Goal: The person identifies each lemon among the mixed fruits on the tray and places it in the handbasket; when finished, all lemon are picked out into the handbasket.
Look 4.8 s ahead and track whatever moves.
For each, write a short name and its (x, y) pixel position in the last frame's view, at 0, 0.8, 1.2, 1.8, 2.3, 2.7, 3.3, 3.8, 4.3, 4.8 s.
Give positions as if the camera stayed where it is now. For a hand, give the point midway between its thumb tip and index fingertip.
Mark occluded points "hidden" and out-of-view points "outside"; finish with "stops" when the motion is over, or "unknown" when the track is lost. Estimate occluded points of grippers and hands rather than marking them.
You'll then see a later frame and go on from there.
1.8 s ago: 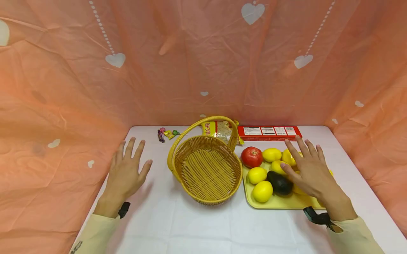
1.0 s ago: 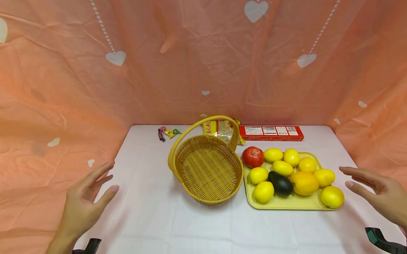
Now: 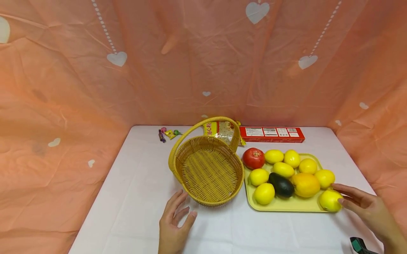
yellow lemon: (331, 201) (325, 201) (325, 200) (279, 171) (233, 176) (217, 187) (212, 185) stops
left hand: (189, 202) (198, 194) stops
right hand: (332, 193) (326, 200) (325, 198) (280, 171) (231, 174) (213, 186) (219, 178) (272, 159) (312, 161) (320, 175)

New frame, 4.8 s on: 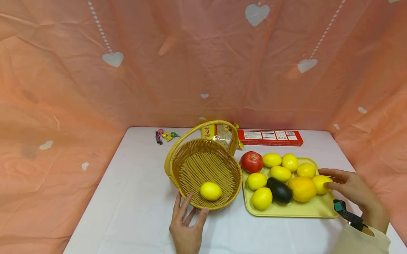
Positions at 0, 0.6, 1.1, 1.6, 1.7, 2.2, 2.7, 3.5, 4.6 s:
yellow lemon: (321, 185) (324, 174) (281, 172) (243, 182) (238, 185) (216, 196) (214, 197) (212, 193) (212, 193)
right hand: (318, 179) (321, 170) (283, 170) (241, 180) (235, 182) (212, 195) (210, 194) (289, 160) (308, 173)

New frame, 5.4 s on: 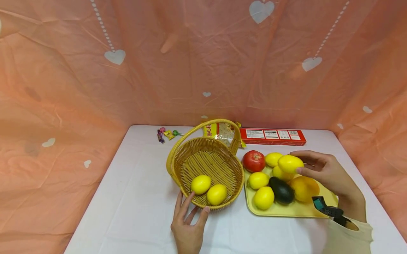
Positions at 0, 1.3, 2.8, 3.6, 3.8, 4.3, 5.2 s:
yellow lemon: (291, 164) (220, 196) (215, 195) stops
yellow lemon: (293, 163) (293, 163) (300, 162) (307, 162) (300, 158) (260, 168) (225, 189)
right hand: (291, 163) (215, 194) (303, 156) (307, 158) (302, 156) (261, 166) (221, 189)

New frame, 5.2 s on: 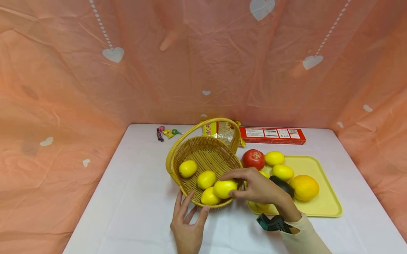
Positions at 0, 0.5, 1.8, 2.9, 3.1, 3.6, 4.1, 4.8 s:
yellow lemon: (225, 188) (214, 196) (197, 185) stops
yellow lemon: (282, 172) (282, 172) (281, 171) (265, 170) (254, 176) (232, 185) (219, 195) (215, 196)
right hand: (221, 188) (211, 192) (282, 168) (265, 168) (251, 173) (228, 183) (213, 193) (208, 194)

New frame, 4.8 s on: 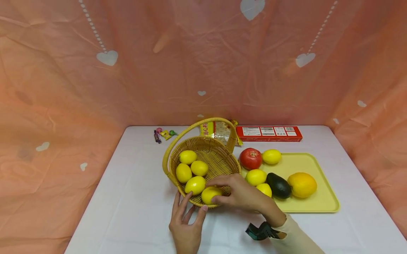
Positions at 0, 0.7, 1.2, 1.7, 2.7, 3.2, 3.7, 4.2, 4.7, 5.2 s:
yellow lemon: (272, 157) (272, 157) (270, 157) (271, 159) (269, 156) (238, 175) (220, 192) (211, 195) (204, 195) (204, 195)
right hand: (206, 193) (269, 149) (269, 155) (270, 158) (269, 156) (238, 173) (217, 190) (210, 190) (242, 169) (255, 170)

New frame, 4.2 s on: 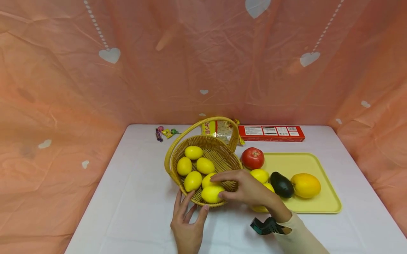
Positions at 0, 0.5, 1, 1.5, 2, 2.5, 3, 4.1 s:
yellow lemon: (259, 175) (259, 175) (259, 175) (255, 177) (255, 181) (254, 171) (234, 179) (225, 185)
right hand: (212, 189) (244, 169) (257, 169) (259, 174) (253, 179) (254, 170) (233, 177) (266, 191)

